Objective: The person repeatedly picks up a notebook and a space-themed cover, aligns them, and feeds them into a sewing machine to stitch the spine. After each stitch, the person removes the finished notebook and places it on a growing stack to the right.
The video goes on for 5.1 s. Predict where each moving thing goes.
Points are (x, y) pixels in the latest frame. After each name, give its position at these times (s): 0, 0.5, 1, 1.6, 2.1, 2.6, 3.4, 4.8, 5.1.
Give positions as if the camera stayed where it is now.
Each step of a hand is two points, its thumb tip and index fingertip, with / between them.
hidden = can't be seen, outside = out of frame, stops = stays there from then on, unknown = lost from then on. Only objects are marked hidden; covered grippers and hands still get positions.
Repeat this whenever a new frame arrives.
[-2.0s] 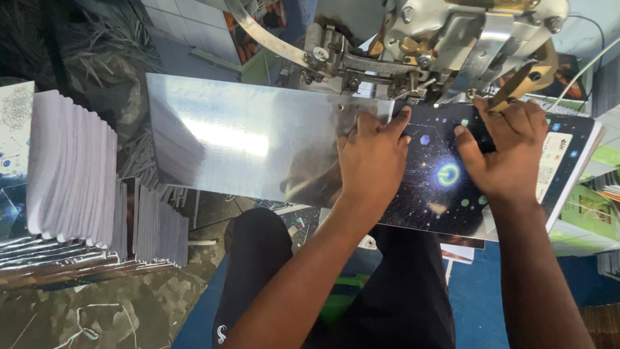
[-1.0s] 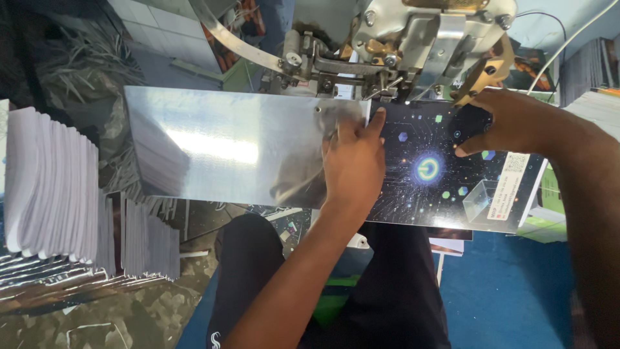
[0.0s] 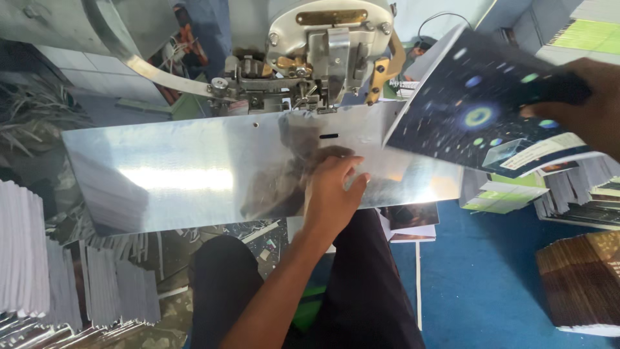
space-themed notebook: (494, 114) (584, 80) (498, 101) (507, 137) (509, 133) (522, 128) (531, 134) (492, 130) (480, 128)
left hand: (366, 177)/(362, 159) (419, 147)/(413, 129) (423, 101)/(447, 110) (410, 138)/(422, 117) (385, 143)/(391, 125) (382, 142)/(386, 124) (387, 146)/(390, 124) (428, 151)/(429, 136) (424, 147)/(424, 135)
right hand: (527, 117)/(542, 96) (618, 102)/(612, 109) (513, 116)/(487, 113) (499, 113)/(471, 108) (512, 117)/(482, 110) (524, 104)/(492, 99) (530, 123)/(494, 117) (619, 217)/(546, 153) (531, 184)/(506, 166)

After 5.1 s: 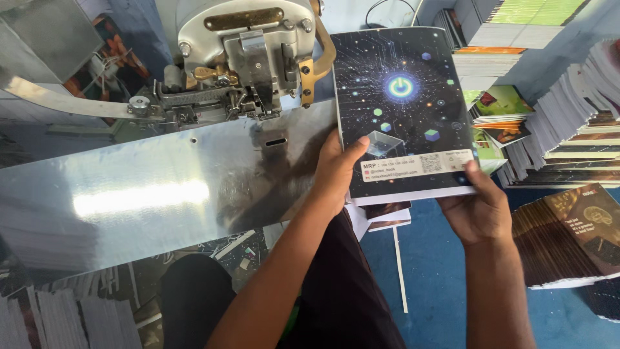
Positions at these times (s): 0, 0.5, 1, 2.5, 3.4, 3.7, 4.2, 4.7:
space-themed notebook: (405, 114) (405, 108) (513, 85) (388, 210) stops
left hand: (366, 138)/(366, 124) (370, 140)/(371, 129) (347, 141)/(344, 128) (355, 145)/(355, 132) (269, 153)/(264, 139) (229, 164)/(219, 145) (74, 234)/(44, 214) outside
right hand: (471, 159)/(448, 143) (455, 166)/(446, 153) (541, 151)/(545, 139) (433, 164)/(448, 144) (337, 116)/(330, 91) (283, 127)/(293, 94) (267, 126)/(282, 99) (268, 131)/(282, 102)

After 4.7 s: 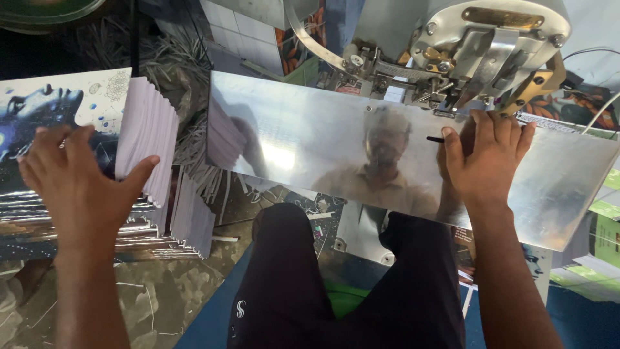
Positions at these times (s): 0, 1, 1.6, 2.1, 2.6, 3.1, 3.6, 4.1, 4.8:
space-themed notebook: (44, 121) (73, 139) (113, 144) (154, 141) (171, 138) (167, 140) (165, 111) (157, 73) (174, 56)
left hand: (150, 162)/(86, 133) (151, 182)/(143, 155) (205, 203)/(195, 161) (171, 91)/(171, 69) (178, 104)/(183, 91) (178, 102)/(182, 89) (69, 56)/(86, 91) (62, 86)/(80, 84) (84, 7)/(102, 2)
right hand: (447, 135)/(474, 116) (372, 154)/(376, 145) (210, 156)/(204, 153) (240, 155)/(237, 137) (249, 154)/(246, 138) (248, 168)/(240, 166) (281, 150)/(270, 149) (288, 105)/(278, 111) (293, 82)/(287, 81)

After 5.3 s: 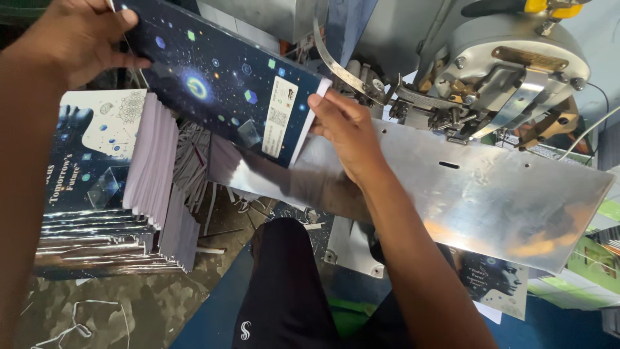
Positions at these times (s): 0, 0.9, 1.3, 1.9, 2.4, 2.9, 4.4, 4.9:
space-themed notebook: (221, 89) (205, 79) (232, 99) (263, 119) (285, 137) (301, 147) (380, 174) (385, 175)
left hand: (133, 13)/(140, 19) (106, 2)/(106, 6) (165, 25)/(169, 31) (217, 52)/(215, 51) (235, 78)/(227, 70) (247, 97)/(232, 87) (328, 123)/(308, 123) (332, 124)/(312, 123)
right hand: (316, 102)/(304, 89) (290, 88)/(283, 87) (320, 102)/(312, 95) (346, 120)/(338, 124) (364, 126)/(364, 143) (376, 129)/(378, 150) (467, 158)/(479, 166) (468, 163)/(476, 145)

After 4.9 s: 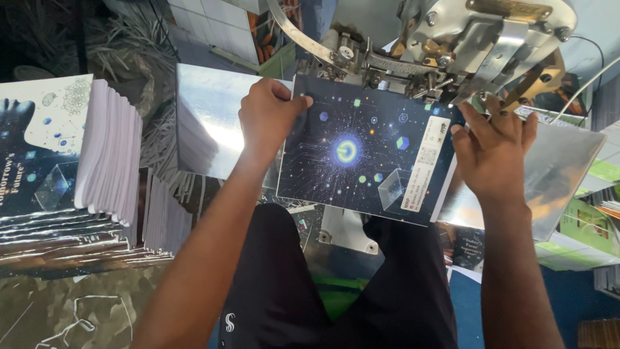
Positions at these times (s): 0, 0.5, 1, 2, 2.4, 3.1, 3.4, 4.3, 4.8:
space-themed notebook: (368, 152) (376, 155) (394, 156) (452, 166) (466, 166) (505, 173) (508, 172) (541, 174) outside
left hand: (308, 102)/(286, 102) (314, 105)/(301, 95) (327, 112)/(324, 95) (376, 129)/(377, 106) (389, 130)/(393, 106) (421, 146)/(433, 118) (423, 145)/(436, 118) (435, 146)/(440, 115) (430, 151)/(432, 119)
right hand: (455, 133)/(462, 112) (466, 139)/(472, 116) (477, 139)/(484, 117) (534, 155)/(546, 131) (497, 145)/(506, 122) (484, 144)/(495, 118) (486, 142)/(499, 117) (530, 171)/(533, 107) outside

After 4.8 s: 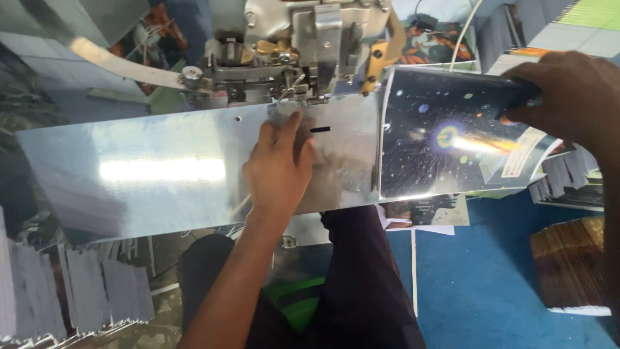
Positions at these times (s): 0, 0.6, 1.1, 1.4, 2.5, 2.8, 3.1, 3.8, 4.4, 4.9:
space-themed notebook: (460, 136) (556, 178) (563, 190) (550, 151) (442, 213) stops
left hand: (311, 143)/(298, 112) (309, 144)/(297, 114) (313, 145)/(301, 117) (311, 145)/(299, 116) (317, 144)/(305, 115) (314, 146)/(303, 116) (312, 149)/(301, 115) (272, 178)/(259, 136) outside outside
right hand: (507, 123)/(511, 90) (589, 205)/(591, 203) (585, 214)/(594, 210) (554, 201)/(570, 180) (495, 128)/(510, 118) (480, 97)/(511, 71) (417, 99)/(443, 61) (349, 102)/(368, 98) (341, 101)/(363, 101) (344, 103)/(357, 91)

